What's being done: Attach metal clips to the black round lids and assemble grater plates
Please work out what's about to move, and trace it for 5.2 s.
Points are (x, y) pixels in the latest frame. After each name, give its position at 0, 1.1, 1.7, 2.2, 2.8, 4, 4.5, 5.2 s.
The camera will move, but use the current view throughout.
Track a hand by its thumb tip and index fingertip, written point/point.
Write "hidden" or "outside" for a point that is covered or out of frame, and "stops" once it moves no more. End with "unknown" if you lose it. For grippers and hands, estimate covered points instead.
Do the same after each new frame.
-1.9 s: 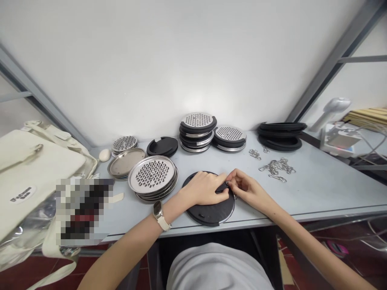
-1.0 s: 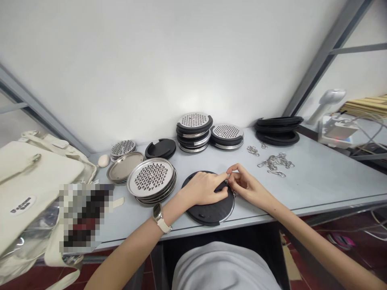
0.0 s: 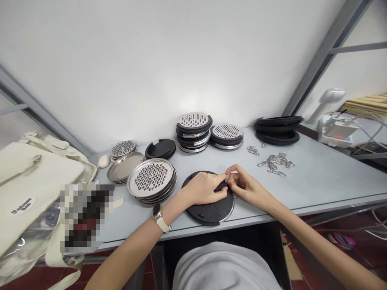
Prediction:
left hand: (225, 189)/(226, 184) (225, 189)/(226, 184) (223, 184)/(225, 178) (227, 190)/(225, 184) (225, 188)/(224, 177) (226, 188)/(226, 183) (222, 182)/(219, 178) (229, 192)/(225, 188)

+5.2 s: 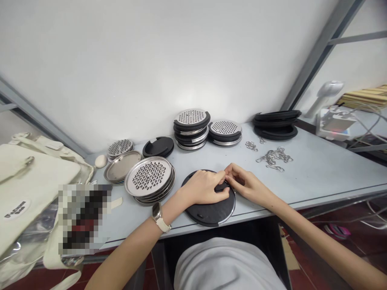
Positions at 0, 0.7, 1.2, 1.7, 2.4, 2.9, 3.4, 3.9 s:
black round lid: (208, 198) (207, 196) (207, 196) (206, 192) (204, 191) stops
small metal clip: (226, 177) (225, 176) (226, 176) (224, 174) (223, 175) (222, 174) (221, 172) (220, 171)
left hand: (228, 189)/(223, 185) (225, 185)/(224, 176) (224, 185)/(224, 177) (222, 181)/(222, 175) (220, 179)/(221, 173) (219, 180)/(220, 174) stops
right hand: (226, 177)/(227, 179) (226, 176)/(225, 178) (227, 176)/(225, 172) (227, 176)/(225, 171) (225, 175)/(223, 171) stops

